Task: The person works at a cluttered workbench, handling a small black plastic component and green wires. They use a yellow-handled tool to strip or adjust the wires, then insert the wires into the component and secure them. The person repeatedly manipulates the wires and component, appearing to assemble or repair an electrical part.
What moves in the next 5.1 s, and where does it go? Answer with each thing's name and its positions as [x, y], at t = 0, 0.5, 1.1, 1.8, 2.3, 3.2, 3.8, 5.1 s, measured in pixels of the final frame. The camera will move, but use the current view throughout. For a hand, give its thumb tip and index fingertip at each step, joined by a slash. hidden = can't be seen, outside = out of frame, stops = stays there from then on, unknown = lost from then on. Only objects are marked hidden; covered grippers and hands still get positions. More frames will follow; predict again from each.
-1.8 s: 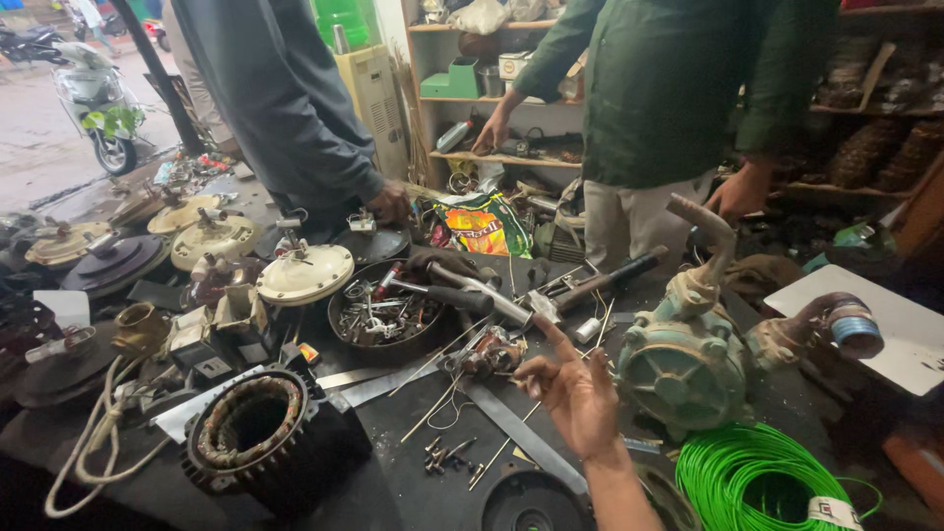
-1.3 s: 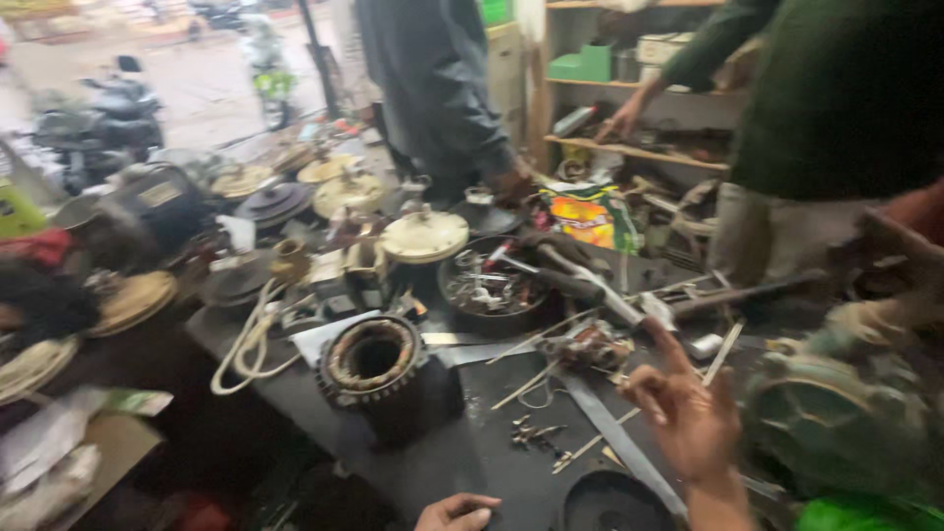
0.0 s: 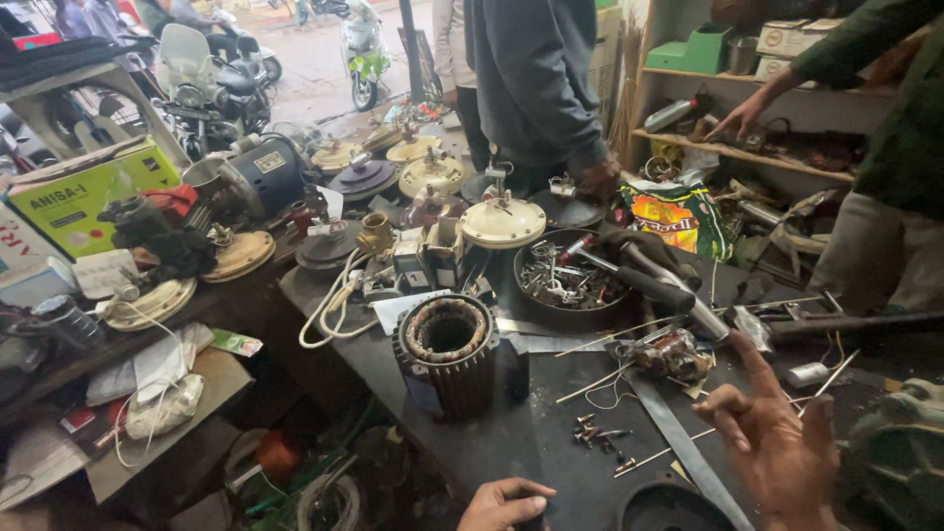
small black plastic component with green wires: hidden [531, 524] [534, 522] [536, 523] outside [551, 519] [576, 514] [591, 510]
left hand: [540, 505]/[549, 496] [538, 503]/[547, 496] [540, 504]/[550, 497] [541, 503]/[551, 495] [546, 499]/[558, 495] [550, 505]/[556, 473] outside/[593, 471] [594, 514]/[604, 464]
right hand: [837, 403]/[731, 343] [836, 401]/[735, 339] [833, 399]/[735, 341] [709, 389]/[741, 354] [711, 387]/[727, 353] [657, 485]/[667, 443] outside outside

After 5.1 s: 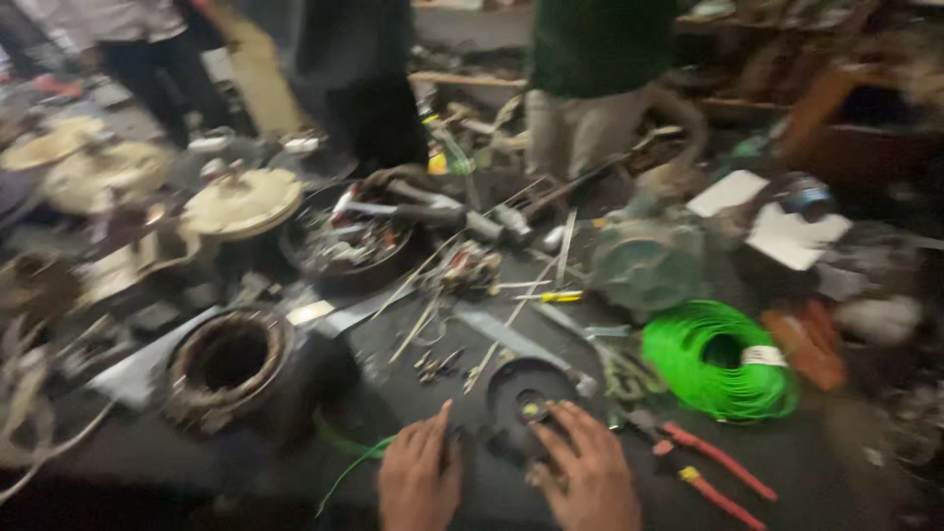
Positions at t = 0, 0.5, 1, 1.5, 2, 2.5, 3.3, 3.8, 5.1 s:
small black plastic component with green wires: [450, 447] [451, 445] [452, 443] [453, 441] [454, 456] [448, 461] [446, 457] [426, 442] [420, 461]
yellow hacksaw blade tool: hidden hidden hidden hidden [602, 226] [602, 226] hidden hidden [686, 403]
left hand: [453, 448]/[444, 402] [483, 396]/[479, 365] [456, 425]/[448, 399] [453, 438]/[446, 406] [460, 445]/[444, 411] [457, 447]/[441, 418] [451, 456]/[432, 418] [437, 444]/[408, 400] [435, 468]/[415, 418]
right hand: [538, 472]/[539, 425] [558, 423]/[556, 410] [555, 448]/[550, 424] [553, 461]/[557, 424] [550, 364]/[555, 331] [556, 234]/[561, 233] [573, 229]/[579, 227] [567, 236]/[575, 234] [630, 350]/[616, 322]

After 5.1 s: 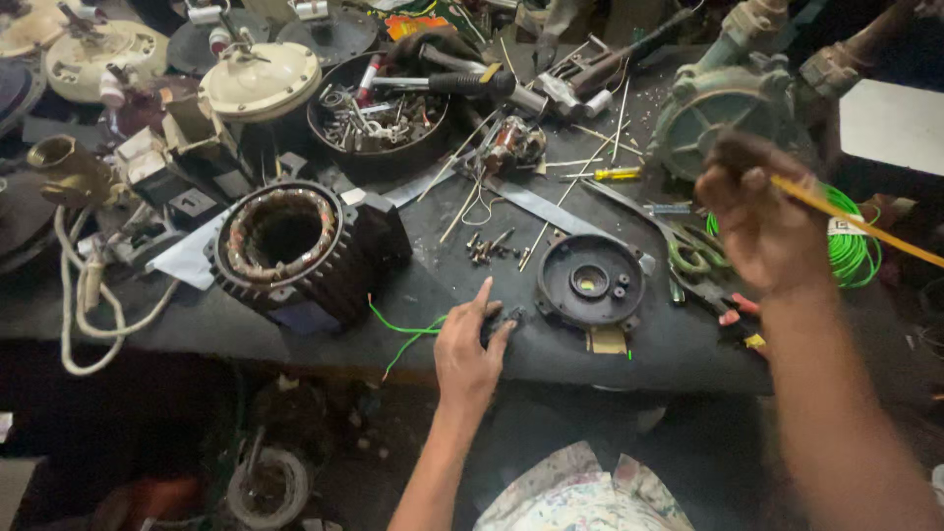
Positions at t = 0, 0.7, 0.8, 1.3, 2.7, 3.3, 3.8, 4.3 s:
small black plastic component with green wires: [497, 320] [518, 333] stops
yellow hacksaw blade tool: [844, 215] [667, 418] [644, 429] [635, 417] [598, 407] stops
left hand: [512, 327]/[488, 279] [526, 337]/[517, 299] [527, 342]/[517, 300] [523, 343]/[523, 295] [526, 344]/[513, 284] stops
right hand: [747, 177]/[729, 147] [579, 372]/[574, 360] [569, 374]/[571, 358] [565, 370]/[560, 353] [555, 357]/[548, 338] stops

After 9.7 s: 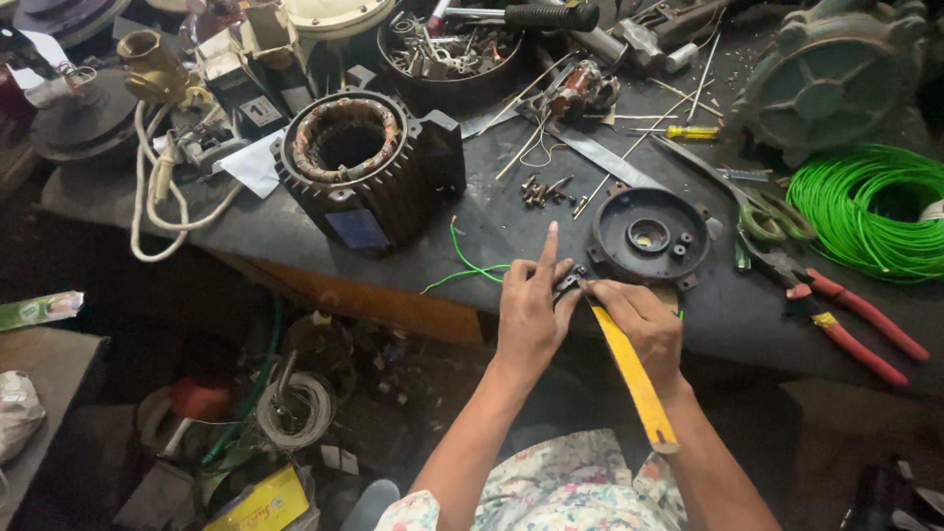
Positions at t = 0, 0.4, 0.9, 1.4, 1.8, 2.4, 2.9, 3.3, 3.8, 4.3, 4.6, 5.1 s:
yellow hacksaw blade tool: [628, 369] [640, 355] [657, 342] [655, 344] [653, 352] [646, 355] [642, 358] stops
left hand: [579, 292]/[552, 225] [566, 305]/[559, 230] [573, 295]/[560, 218] [577, 287]/[572, 222] [575, 286]/[572, 219] [576, 291]/[562, 222] [569, 290]/[557, 228] stops

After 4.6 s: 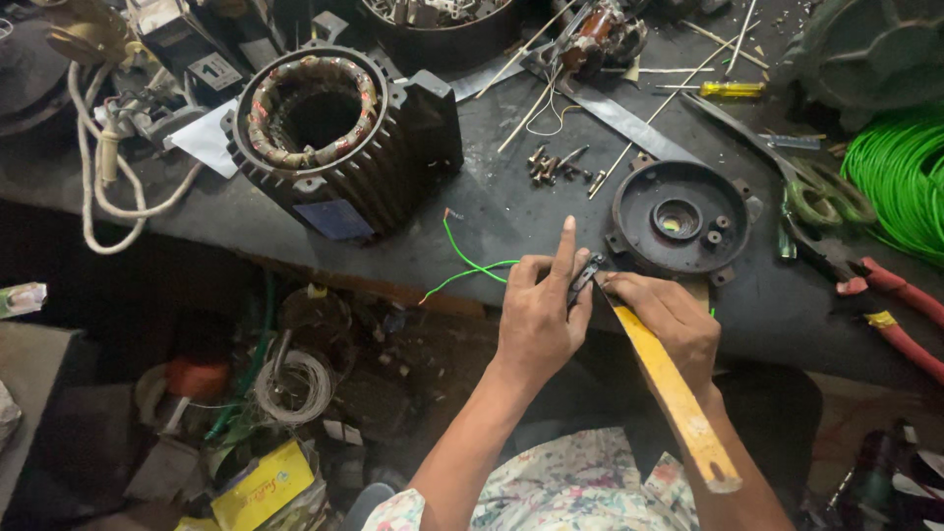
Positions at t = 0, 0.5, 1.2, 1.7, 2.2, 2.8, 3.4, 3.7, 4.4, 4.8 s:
small black plastic component with green wires: [584, 274] [584, 279] [585, 279] [582, 280] [577, 324] [653, 404] [637, 418] [626, 449] [668, 483] [695, 478]
yellow hacksaw blade tool: [668, 383] [668, 385] [667, 387] [703, 386] [836, 416] [856, 409] [851, 469] [844, 424] [851, 508] [867, 478]
left hand: [584, 290]/[568, 220] [583, 292]/[567, 222] [585, 292]/[568, 221] [582, 291]/[564, 214] [594, 336]/[547, 241] [644, 413]/[618, 319] [632, 430]/[607, 354] [638, 459]/[626, 377] [660, 504]/[685, 433] [674, 500]/[704, 450]
right hand: [614, 301]/[614, 278] [615, 302]/[615, 280] [614, 303]/[614, 280] [630, 306]/[631, 285] [681, 322]/[683, 309] [683, 396]/[684, 371] [668, 409]/[677, 396] [708, 419]/[713, 408] [731, 497]/[748, 484] [742, 475]/[762, 458]

